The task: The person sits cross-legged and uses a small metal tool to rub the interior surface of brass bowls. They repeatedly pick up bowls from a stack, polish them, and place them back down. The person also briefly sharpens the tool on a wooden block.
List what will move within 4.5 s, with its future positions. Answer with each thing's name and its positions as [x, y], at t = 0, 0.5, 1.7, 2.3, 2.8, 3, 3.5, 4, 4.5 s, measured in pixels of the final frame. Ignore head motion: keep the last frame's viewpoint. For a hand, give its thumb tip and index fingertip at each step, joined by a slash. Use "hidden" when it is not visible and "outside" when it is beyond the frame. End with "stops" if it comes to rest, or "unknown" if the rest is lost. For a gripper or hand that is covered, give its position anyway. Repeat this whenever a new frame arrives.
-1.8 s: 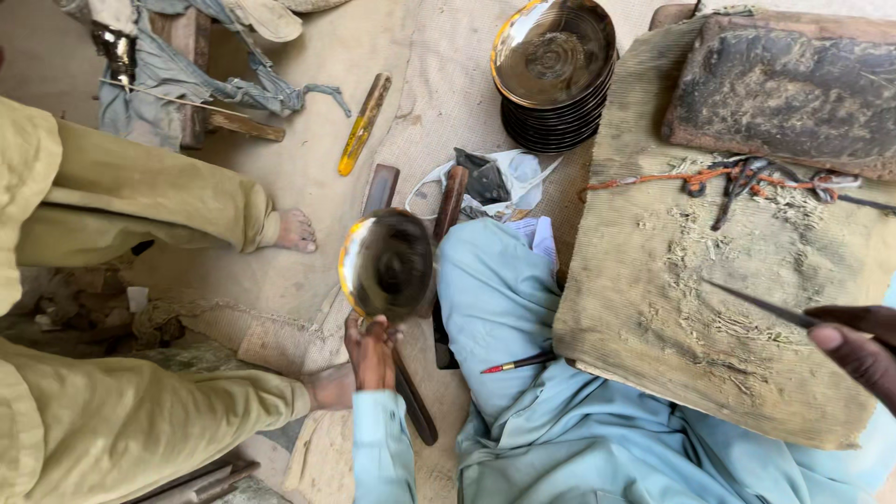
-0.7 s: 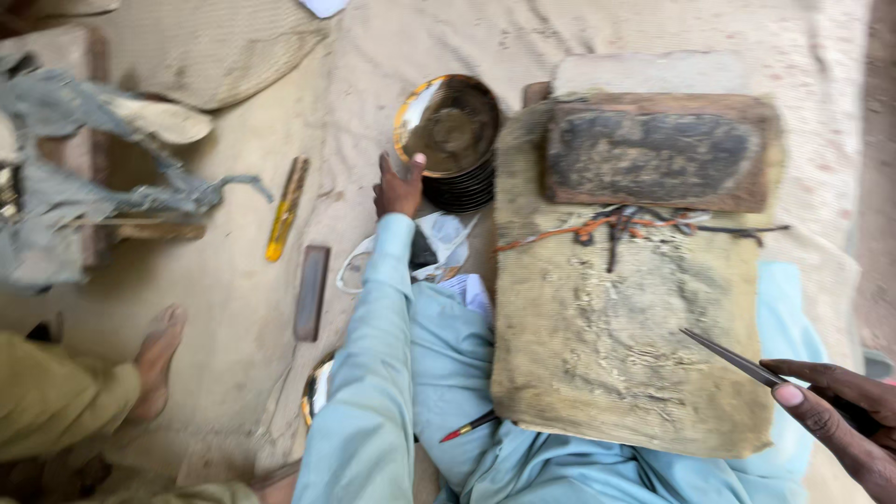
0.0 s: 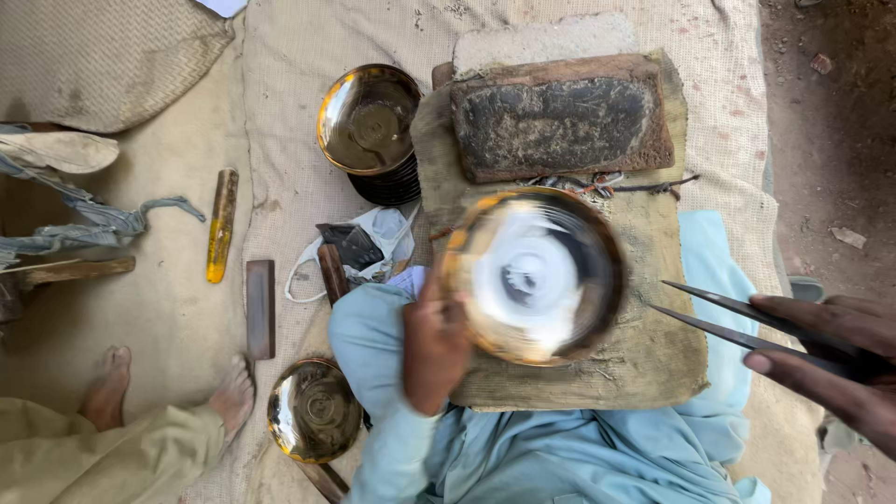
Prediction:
metal divider tool: [770, 333] [657, 309] [622, 287] [552, 270] [579, 279] [589, 289] [591, 293] [587, 278] [599, 301]
shiny brass bowl: [532, 277] [581, 289] [581, 287] [581, 299] [578, 290] [582, 296] [584, 299] [570, 286] [302, 415]
left hand: [459, 295]/[449, 254] [623, 377]/[593, 299] [622, 365]/[588, 293] [545, 214]/[535, 216] [524, 252]/[499, 255] [527, 229]/[515, 240] [521, 238]/[506, 245] [503, 291]/[496, 264] [304, 452]/[280, 441]
right hand: [747, 358]/[765, 309] [669, 345]/[657, 288] [657, 303]/[614, 265] [617, 289]/[617, 256] [606, 265]/[626, 254] [604, 281]/[628, 264] [605, 305]/[628, 283] [607, 283]/[652, 302] [611, 319]/[622, 313]

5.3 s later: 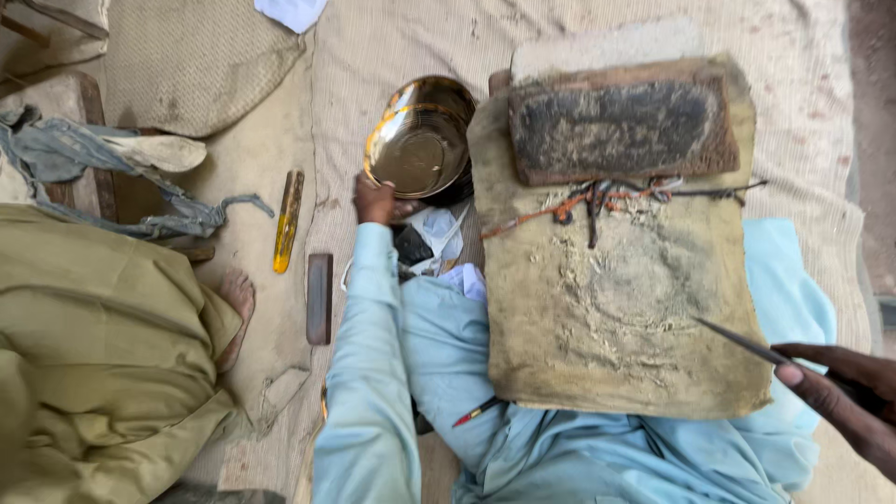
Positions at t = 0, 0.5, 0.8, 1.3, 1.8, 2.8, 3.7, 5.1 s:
metal divider tool: [767, 353] [759, 334] [723, 326] [675, 296] [651, 284] [602, 281] [621, 288] [671, 357]
shiny brass bowl: [416, 150] [543, 287] [612, 297] [603, 284] [597, 278] [602, 284] [605, 296] [337, 404]
left hand: [391, 180]/[378, 166] [485, 302]/[466, 261] [557, 320]/[530, 261] [660, 368]/[624, 290] [650, 356]/[617, 291] [548, 306]/[529, 323] [540, 297]/[529, 320] [427, 422]/[393, 430]
right hand: [774, 370]/[780, 359] [756, 356]/[767, 330] [723, 360]/[726, 306] [688, 328]/[676, 280] [681, 321]/[661, 270] [639, 290]/[631, 253] [647, 293]/[661, 270] [698, 375]/[708, 376]

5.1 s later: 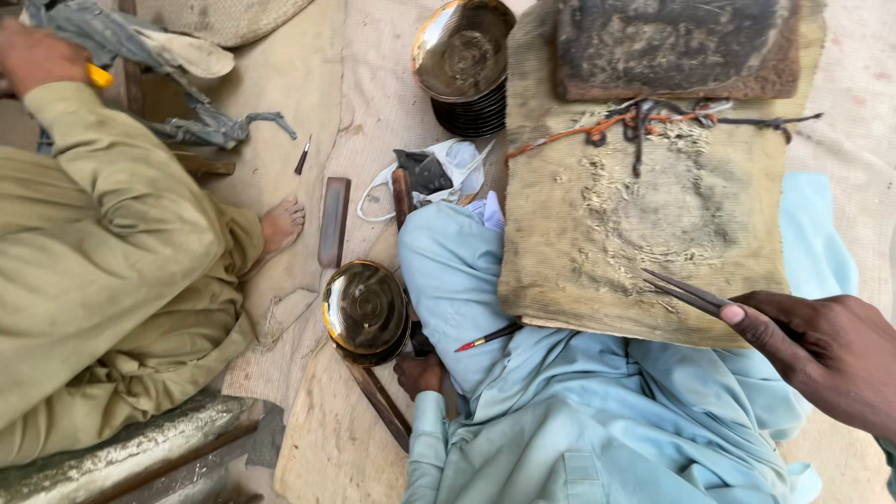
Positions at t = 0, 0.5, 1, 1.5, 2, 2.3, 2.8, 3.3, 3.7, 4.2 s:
metal divider tool: [700, 298] [708, 297] [741, 283] [736, 278] [722, 273] [713, 272] [742, 261] [777, 256] [800, 269] [714, 237]
shiny brass bowl: [463, 49] [463, 49] hidden hidden hidden hidden [458, 66] [417, 126] [632, 209] [641, 207]
black smartphone: [420, 342] [374, 417] hidden hidden hidden hidden hidden hidden hidden hidden
left hand: [436, 353]/[402, 356] [358, 415]/[354, 397] outside/[339, 492] [338, 500]/[340, 473] [376, 413]/[374, 396] [400, 392]/[400, 377] [440, 106]/[417, 109] [385, 179]/[369, 152] [569, 249]/[551, 201] [677, 297]/[656, 230]
right hand: [727, 316]/[736, 324] [739, 314]/[736, 332] [750, 292]/[762, 322] [751, 294]/[775, 329] [748, 280]/[755, 306] [740, 280]/[739, 303] [773, 275]/[769, 286] [795, 271]/[799, 279] [773, 298]/[795, 254] [710, 269]/[716, 221]

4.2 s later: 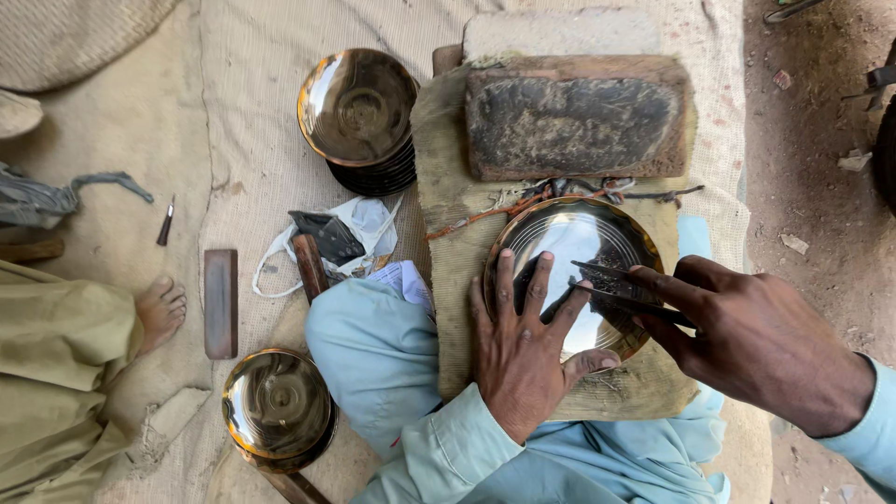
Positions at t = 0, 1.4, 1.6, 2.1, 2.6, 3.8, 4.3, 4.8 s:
metal divider tool: [637, 294] hidden hidden [594, 287] [602, 287] hidden [712, 285] [798, 316]
shiny brass bowl: [574, 277] [582, 292] [583, 278] [590, 288] [581, 285] [248, 405] [296, 401] [296, 401]
left hand: [615, 363]/[583, 288] [567, 196]/[550, 174] [526, 211]/[502, 232] [516, 235]/[496, 238] [523, 220]/[507, 205] [233, 441]/[204, 426] [287, 248]/[257, 240] [308, 162]/[280, 135]
right hand: [639, 329]/[636, 275] [606, 276]/[606, 243] [614, 275]/[619, 235] [607, 291]/[624, 272] [615, 275]/[647, 314] unknown

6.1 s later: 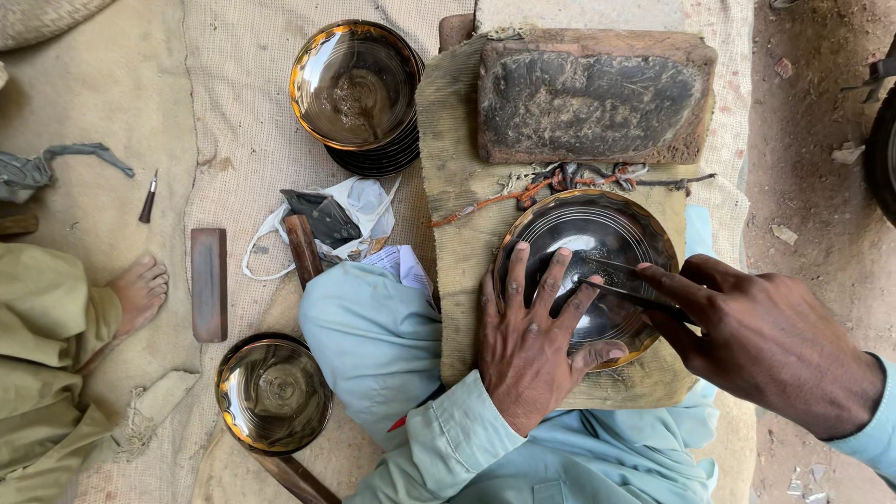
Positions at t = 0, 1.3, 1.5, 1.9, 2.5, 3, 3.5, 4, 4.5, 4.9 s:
metal divider tool: [644, 288] [595, 268] [587, 265] [619, 276] [617, 275] [604, 267] [603, 263] [620, 292] [543, 269] [612, 291]
left hand: [621, 354]/[593, 280] [626, 354]/[607, 282] [627, 354]/[609, 288] [630, 350]/[600, 280] [630, 347]/[600, 278] [630, 345]/[602, 275] [628, 356]/[614, 281] [531, 300]/[513, 249] [526, 295]/[508, 236] [525, 296]/[505, 237]
right hand: [660, 331]/[647, 271] [632, 274]/[658, 252] [645, 300]/[669, 261] [670, 314]/[639, 263] [676, 320]/[631, 261] [665, 277]/[630, 256] [646, 280]/[684, 268] [654, 301]/[638, 272] [587, 294]/[604, 295] [653, 343]/[667, 305]

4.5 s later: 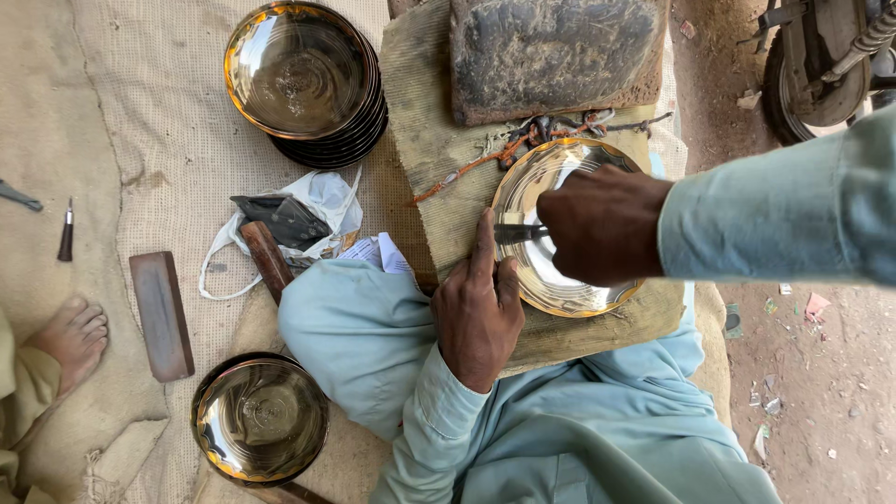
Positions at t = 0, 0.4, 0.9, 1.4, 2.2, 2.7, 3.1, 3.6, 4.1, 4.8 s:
metal divider tool: [524, 232] [590, 241] [622, 233] [647, 226] [701, 264] [750, 248] [653, 244] [652, 239] [646, 239] [586, 221]
shiny brass bowl: [571, 227] [576, 228] [558, 241] [228, 432] [248, 431] [262, 431] stops
shiny brass bowl: [300, 71] [300, 71] [300, 71] [300, 71] [317, 44] [696, 215] [640, 220] [611, 213] [608, 213] [603, 214]
left hand: [513, 261]/[484, 205] [513, 262]/[482, 206] [499, 268]/[466, 216] [218, 486]/[162, 490] [243, 115]/[220, 100] [474, 261]/[451, 217] [541, 257]/[499, 198] [539, 253]/[515, 200] [540, 254]/[513, 199] [550, 269]/[522, 179]
right hand: [572, 247]/[586, 246] [637, 282]/[642, 244] [619, 237]/[609, 226] [636, 260]/[616, 224] [694, 293]/[693, 257] [739, 276]/[742, 226] [664, 277]/[648, 226] [652, 273]/[638, 216] [657, 276]/[639, 220] [654, 229]/[625, 204]

